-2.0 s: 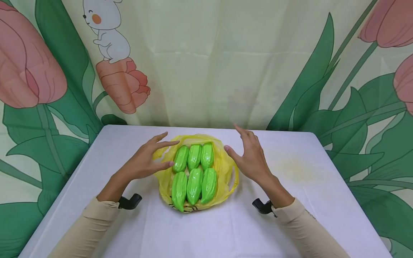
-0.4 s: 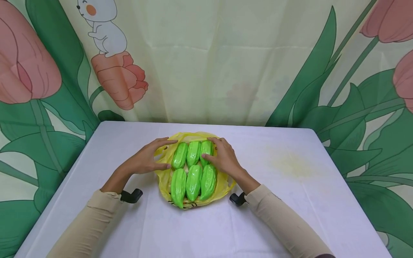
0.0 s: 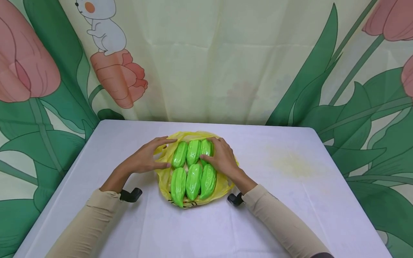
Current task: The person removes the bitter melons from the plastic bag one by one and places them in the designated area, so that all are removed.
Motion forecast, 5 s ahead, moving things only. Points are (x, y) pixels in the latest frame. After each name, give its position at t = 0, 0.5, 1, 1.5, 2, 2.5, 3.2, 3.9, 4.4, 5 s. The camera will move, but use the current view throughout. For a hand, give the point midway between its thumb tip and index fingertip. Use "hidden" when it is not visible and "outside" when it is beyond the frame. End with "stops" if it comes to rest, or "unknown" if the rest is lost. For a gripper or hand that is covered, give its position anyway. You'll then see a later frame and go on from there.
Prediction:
green bitter melon: (206, 150) (205, 150) (205, 149) (205, 149) (205, 149) (207, 146) (222, 139) (244, 138) (246, 146) (245, 147)
right hand: (206, 148) (205, 147) (204, 147) (205, 149) (206, 149) (209, 144) (225, 135) (249, 135) (251, 141) (250, 142)

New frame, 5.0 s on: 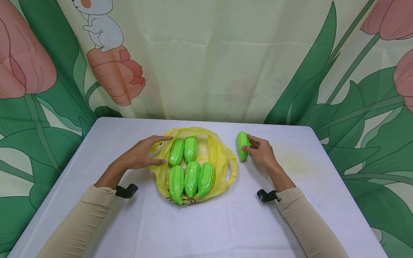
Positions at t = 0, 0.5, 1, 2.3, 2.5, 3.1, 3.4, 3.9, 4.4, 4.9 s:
green bitter melon: (190, 149) (190, 149) (190, 149) (190, 149) (190, 149) (190, 149) (190, 148) (192, 147) (194, 147) (206, 141)
right hand: (248, 141) (251, 141) (246, 132) (194, 142) (192, 144) (190, 146) (190, 146) (193, 143) (195, 144) (208, 138)

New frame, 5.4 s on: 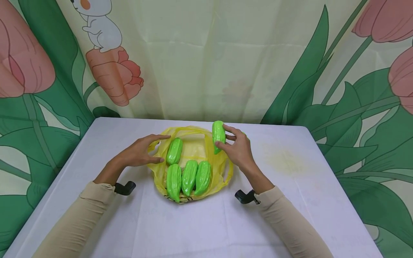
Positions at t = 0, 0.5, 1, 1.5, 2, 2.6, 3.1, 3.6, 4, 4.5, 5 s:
green bitter melon: (219, 136) (233, 134) (247, 133) (255, 137) (254, 143) stops
right hand: (221, 134) (237, 131) (252, 132) (260, 134) (260, 139) (259, 141) (259, 140) (257, 134) (247, 131) (226, 131) (205, 133)

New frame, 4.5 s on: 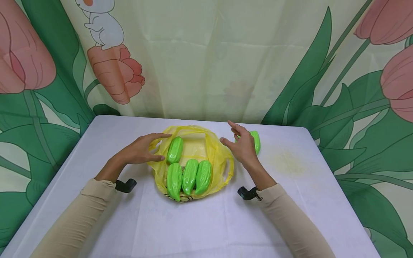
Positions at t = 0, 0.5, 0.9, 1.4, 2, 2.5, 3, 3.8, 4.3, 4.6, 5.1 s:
green bitter melon: (175, 150) (175, 150) (175, 150) (175, 150) (175, 150) (175, 149) (175, 150) (178, 148) (183, 144) (187, 141) (197, 137)
right hand: (227, 130) (206, 133) (192, 135) (179, 140) (175, 145) (175, 146) (174, 147) (178, 145) (183, 141) (188, 139) (198, 135)

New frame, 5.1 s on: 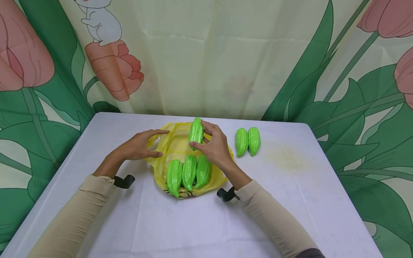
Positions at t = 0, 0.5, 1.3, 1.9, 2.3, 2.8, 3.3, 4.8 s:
green bitter melon: (196, 133) (211, 130) (233, 126) (251, 126) (261, 128) (267, 134) (267, 140) (265, 141)
right hand: (197, 132) (213, 128) (236, 125) (255, 124) (266, 127) (272, 132) (271, 137) (261, 139)

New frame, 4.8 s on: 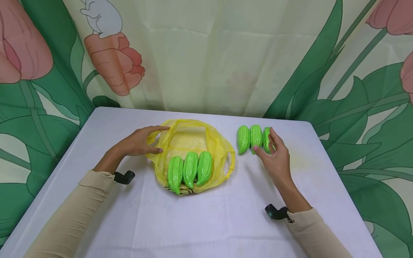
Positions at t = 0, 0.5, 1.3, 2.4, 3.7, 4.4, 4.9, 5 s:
green bitter melon: (205, 168) (205, 168) (205, 168) (204, 166) (210, 156) (222, 148) (235, 141) (237, 141)
right hand: (264, 138) (238, 150) (207, 164) (204, 162) (212, 154) (224, 145) (238, 139) (240, 138)

